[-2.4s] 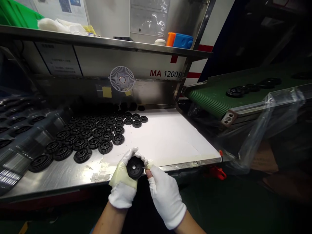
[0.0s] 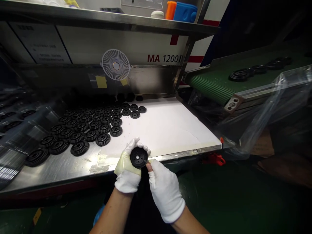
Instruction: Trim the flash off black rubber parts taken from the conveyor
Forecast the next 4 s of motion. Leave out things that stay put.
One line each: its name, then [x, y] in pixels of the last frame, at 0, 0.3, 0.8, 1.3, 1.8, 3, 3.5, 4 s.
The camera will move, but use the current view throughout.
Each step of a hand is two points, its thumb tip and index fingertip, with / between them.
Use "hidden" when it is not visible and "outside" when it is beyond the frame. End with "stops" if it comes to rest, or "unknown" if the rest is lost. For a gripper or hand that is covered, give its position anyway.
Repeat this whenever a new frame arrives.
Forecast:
black round rubber part: [138, 157] [139, 158] [139, 155] [139, 158] [140, 157] [137, 153] [145, 155] [143, 159]
left hand: [136, 143]/[137, 140] [136, 144]/[135, 141] [135, 143]/[133, 139] [135, 144]/[135, 141] [137, 142]/[138, 141] [131, 144]/[135, 134] [137, 150]/[144, 134] [135, 153]/[143, 136]

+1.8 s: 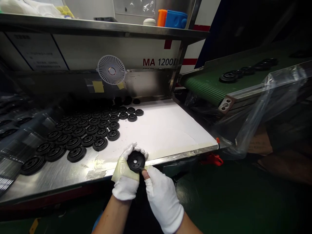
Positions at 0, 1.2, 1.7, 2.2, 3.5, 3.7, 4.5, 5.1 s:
black round rubber part: [136, 161] [133, 156] [141, 159] [140, 163] hidden hidden [133, 115] [133, 115]
black round rubber part: [228, 77] [228, 77] [228, 77] [228, 77] [228, 77] [225, 75] [154, 133] [132, 157]
white utility knife: [143, 170] hidden hidden hidden [241, 71] [225, 67] [156, 121] [150, 155]
left hand: [134, 146]/[134, 144] [128, 148]/[131, 138] [133, 154]/[140, 137] [131, 156]/[139, 140] [140, 146]/[145, 136] [146, 130]/[150, 122] unknown

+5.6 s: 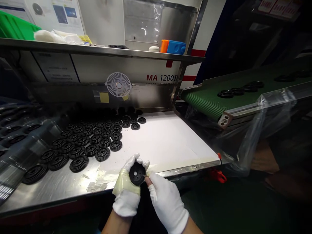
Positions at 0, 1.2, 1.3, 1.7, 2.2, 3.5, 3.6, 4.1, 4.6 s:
white utility knife: [147, 176] [145, 178] [140, 182] [147, 176] [147, 176] [140, 183] [142, 181] [143, 183] [144, 185]
left hand: [137, 159]/[138, 155] [134, 160]/[132, 152] [133, 159]/[131, 151] [134, 159]/[137, 153] [135, 160]/[140, 153] [137, 160]/[135, 151] [135, 160]/[136, 150] [138, 161]/[137, 152] [135, 159]/[136, 156]
right hand: [148, 179]/[150, 187] [147, 180]/[145, 187] [145, 182]/[143, 189] [150, 179]/[148, 185] [150, 179]/[149, 186] [145, 184]/[145, 192] [146, 183]/[146, 191] [147, 185]/[146, 192] [146, 187]/[144, 196]

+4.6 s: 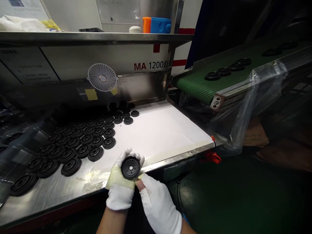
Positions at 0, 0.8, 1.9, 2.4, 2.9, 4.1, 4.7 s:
black round rubber part: [131, 168] [134, 169] [138, 177] [134, 173] [138, 178] [139, 189] [141, 189]
white utility knife: [138, 180] [148, 174] hidden [175, 175] hidden [148, 188] [155, 191]
left hand: [127, 155]/[128, 152] [131, 155]/[131, 151] [139, 164]/[134, 160] [137, 165]/[133, 159] [140, 176]/[136, 171] [140, 187]/[143, 179] [142, 189]/[145, 179]
right hand: [140, 182]/[140, 190] [150, 176]/[148, 183] unknown

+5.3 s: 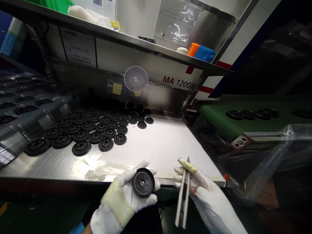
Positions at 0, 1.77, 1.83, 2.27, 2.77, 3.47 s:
black round rubber part: [143, 183] [140, 198] [139, 198] [144, 201] stops
white utility knife: [184, 195] hidden [189, 216] [195, 213] [195, 215] [195, 216]
left hand: [137, 172]/[147, 162] [139, 177]/[148, 182] [139, 176]/[150, 185] [141, 178]/[153, 186] unknown

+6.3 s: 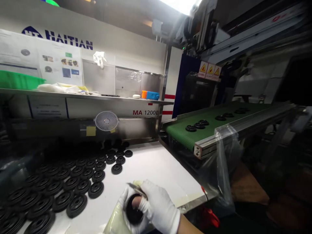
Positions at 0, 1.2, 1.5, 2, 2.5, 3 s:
black round rubber part: [135, 208] [107, 229] [107, 231] [108, 230] [109, 230] [113, 227]
white utility knife: [137, 189] outside [124, 232] [124, 233] [126, 233] outside
left hand: [133, 189]/[140, 188] [107, 221]/[112, 206] [112, 209]/[113, 207] [109, 211]/[113, 201] [111, 212]/[115, 203] [113, 211]/[118, 201]
right hand: [136, 197]/[134, 196] outside outside outside outside outside

